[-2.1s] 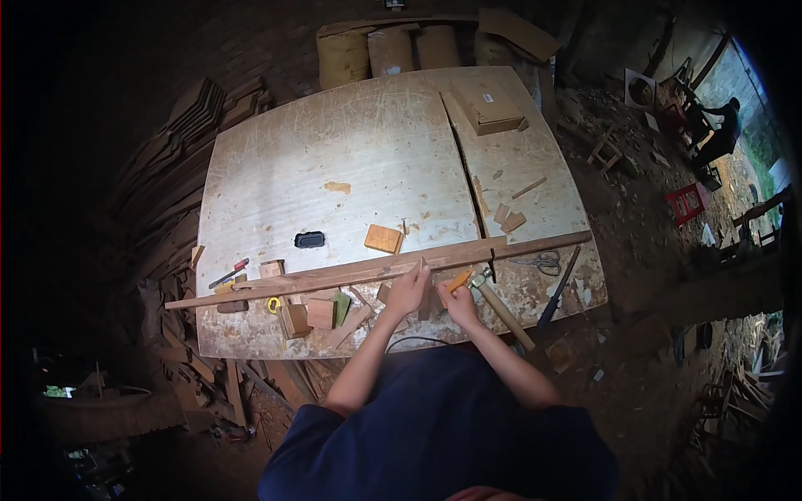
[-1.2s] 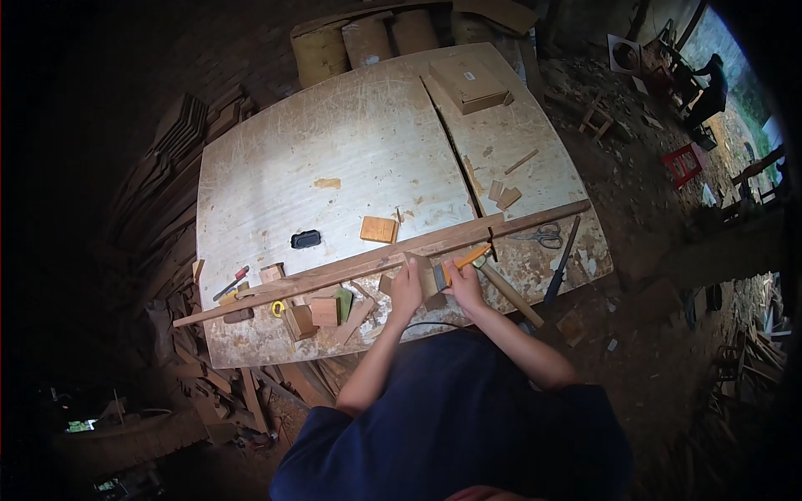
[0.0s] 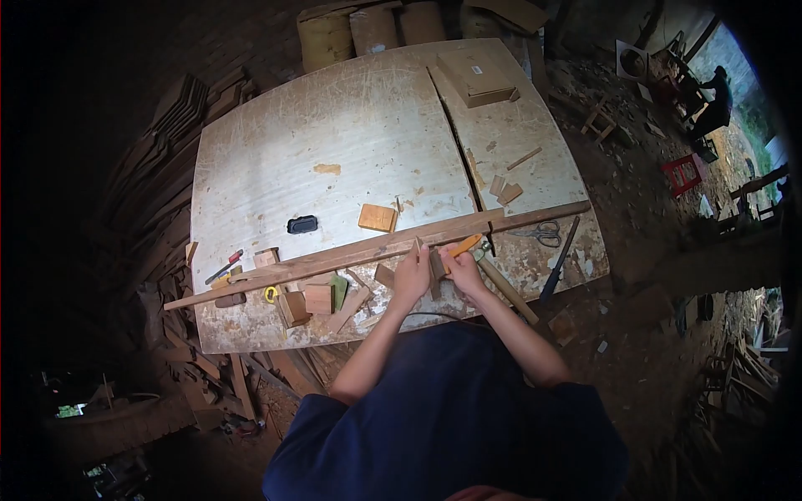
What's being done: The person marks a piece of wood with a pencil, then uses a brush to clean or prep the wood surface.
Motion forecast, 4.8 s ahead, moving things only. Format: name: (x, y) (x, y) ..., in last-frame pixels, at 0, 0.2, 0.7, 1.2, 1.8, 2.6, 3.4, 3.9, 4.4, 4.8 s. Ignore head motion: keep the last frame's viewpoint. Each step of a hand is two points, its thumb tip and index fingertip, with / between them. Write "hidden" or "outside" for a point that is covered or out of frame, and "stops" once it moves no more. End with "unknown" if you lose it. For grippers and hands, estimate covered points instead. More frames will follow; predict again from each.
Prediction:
orange-handled paintbrush: (452, 253) (449, 253) (439, 239) (436, 243) (450, 251) (461, 258) (459, 254) (446, 241) (447, 254) (444, 251)
left hand: (425, 247)/(424, 248) (419, 248)/(420, 251) (413, 250)/(414, 258) (407, 255)/(411, 258) (411, 250)/(415, 255) (421, 248)/(418, 247) (423, 246)/(419, 243) (417, 248)/(419, 249) (416, 247)/(417, 252) (402, 253)/(408, 261)
right hand: (441, 253)/(438, 256) (436, 249)/(434, 250) (427, 242)/(423, 241) (423, 245)/(418, 245) (435, 249)/(432, 246) (449, 259)/(446, 257) (448, 254)/(444, 250) (435, 240)/(428, 236) (434, 253)/(430, 249) (430, 255)/(426, 250)

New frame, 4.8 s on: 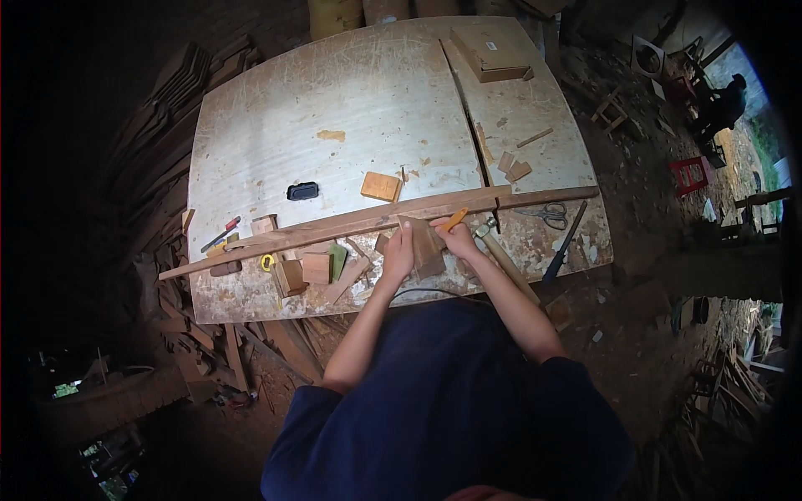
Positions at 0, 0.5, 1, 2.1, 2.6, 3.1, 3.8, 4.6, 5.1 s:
orange-handled paintbrush: (449, 224) (449, 222) (464, 232) (462, 249) (454, 230) (497, 233) (457, 244) (447, 222) (436, 230)
left hand: (407, 223)/(412, 231) (406, 224)/(413, 234) (416, 219)/(420, 227) (420, 218)/(422, 228) (419, 220)/(421, 227) (424, 250)/(431, 239) (420, 229)/(394, 215) (405, 224)/(408, 221) (406, 232)/(411, 226)
right hand: (434, 227)/(430, 222) (437, 224)/(430, 220) (449, 230)/(445, 226) (448, 250)/(444, 245) (441, 229)/(436, 225) (487, 229)/(483, 223) (443, 244)/(438, 240) (431, 224)/(427, 220) (424, 235)/(416, 232)

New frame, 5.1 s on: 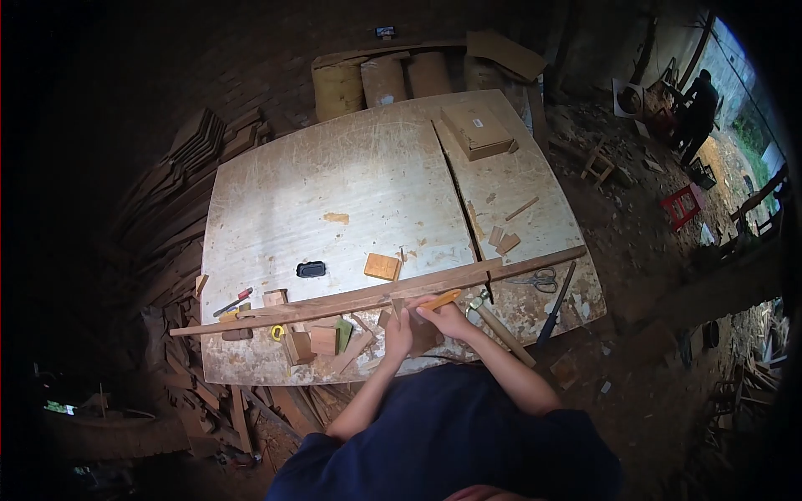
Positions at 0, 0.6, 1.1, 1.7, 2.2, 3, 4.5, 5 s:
orange-handled paintbrush: (430, 306) (436, 304) (456, 282) (452, 297) (444, 320) (458, 304) (445, 314) (457, 313)
thin wooden board with a dark brown patch: (420, 324) (412, 305) (425, 311) (422, 309) (419, 297) (422, 285) (436, 321) (431, 321)
left hand: (403, 308)/(408, 302) (397, 298)/(403, 296) (408, 305)/(414, 300) (395, 299)/(411, 297) (393, 295)/(405, 294) (390, 283)/(401, 282) (411, 307)/(422, 317) (403, 306)/(417, 312)
right hand: (419, 310)/(412, 308) (425, 307)/(418, 305) (442, 282)/(435, 278) (441, 297)/(435, 293) (431, 321)/(424, 315) (447, 305)/(441, 299) (438, 311)/(432, 306) (449, 311)/(444, 306)

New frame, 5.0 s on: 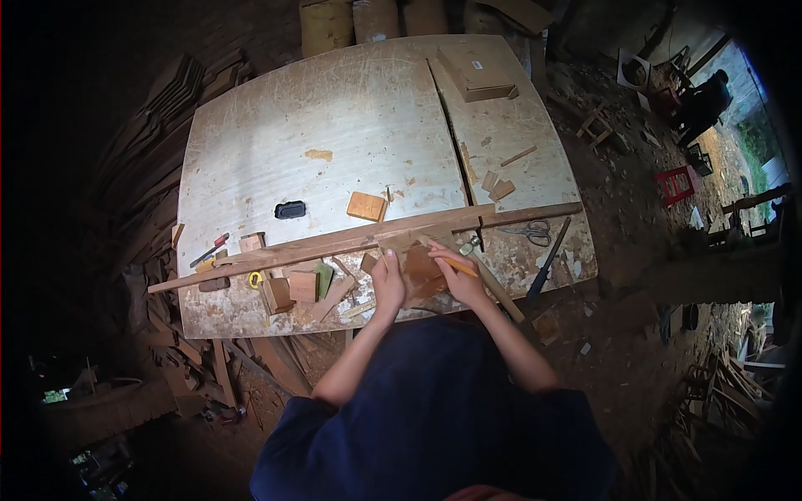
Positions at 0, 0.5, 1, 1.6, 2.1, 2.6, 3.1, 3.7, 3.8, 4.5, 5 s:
orange-handled paintbrush: (449, 261) (429, 244) (473, 255) (467, 241) stops
thin wooden board with a dark brown patch: (419, 267) (408, 257) (399, 269) stops
green sanding pad: (323, 279) (323, 279) (323, 279) (323, 279) (323, 279) (323, 279) (323, 275) (371, 259) (388, 266) (387, 267) (394, 269)
left hand: (390, 250)/(404, 257) (377, 244)/(389, 244) (364, 254)/(376, 259) (381, 268)/(364, 252) (428, 399)/(463, 389) (394, 305)/(407, 310) (336, 291)/(328, 288) (359, 269)/(359, 267) (379, 275)/(378, 273) (378, 273)/(358, 270) (383, 273)/(384, 269)
right hand: (440, 258)/(435, 251) (419, 241)/(413, 234) (464, 260)/(473, 247) (441, 358)/(433, 349) (435, 301)/(437, 300) (481, 286)/(491, 270) stops

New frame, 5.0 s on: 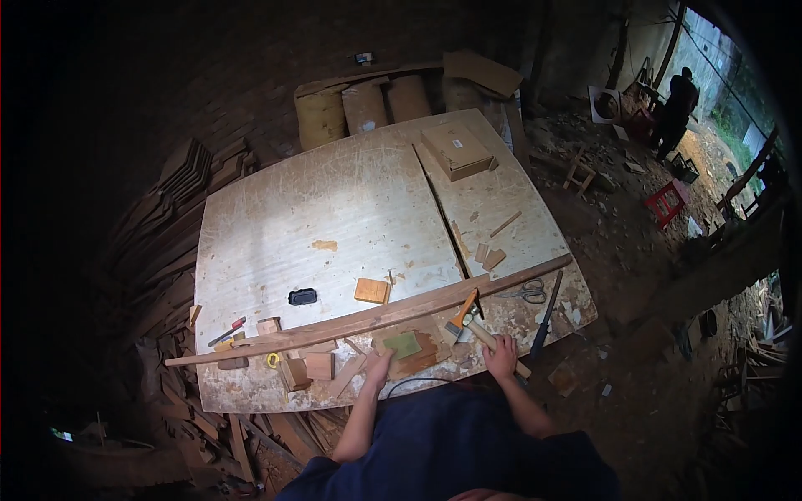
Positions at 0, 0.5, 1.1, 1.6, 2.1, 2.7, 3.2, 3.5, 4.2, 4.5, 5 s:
thin wooden board with a dark brown patch: (409, 348) (420, 330) (435, 335) (431, 327) (428, 326) (435, 325) (434, 325) (427, 320) (440, 324) stops
green sanding pad: (402, 344) (419, 329) (435, 336) (446, 320) (448, 323) hidden hidden hidden (433, 323) stops
left hand: (392, 349)/(393, 345) (407, 336)/(405, 329) (421, 331)/(422, 328) (408, 323)/(411, 323) (402, 320)/(407, 321) (390, 320)/(402, 336) (403, 317)/(413, 327) (403, 314)/(411, 328) (406, 314)/(415, 325) stops

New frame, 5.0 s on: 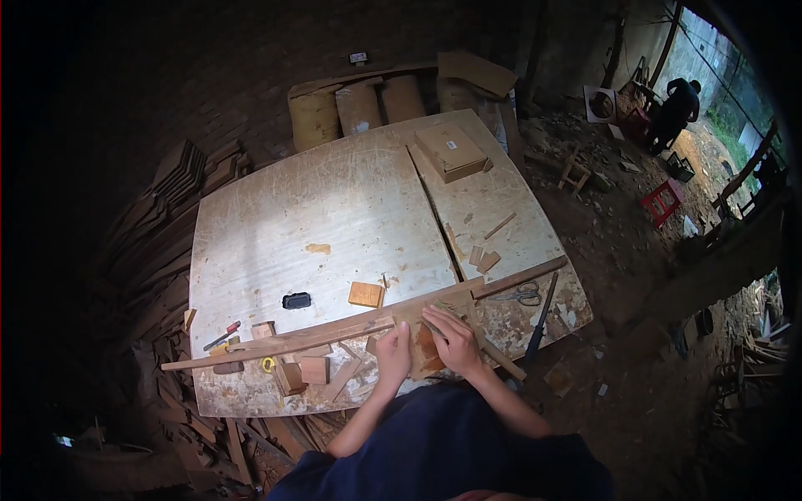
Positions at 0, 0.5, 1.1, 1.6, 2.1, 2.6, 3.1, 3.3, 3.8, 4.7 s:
green sanding pad: (432, 332) (435, 334) (445, 319) (443, 321) (430, 320) (453, 309) (446, 311) (432, 323) (449, 315) (448, 312)
right hand: (434, 328)/(428, 313) (431, 334)/(428, 317) (428, 336)/(425, 319) (428, 336)/(424, 319) (421, 336)/(412, 321) (439, 317)/(437, 303) (440, 326)/(435, 310) (426, 339)/(418, 323) (440, 325)/(437, 310) (437, 322)/(436, 304)

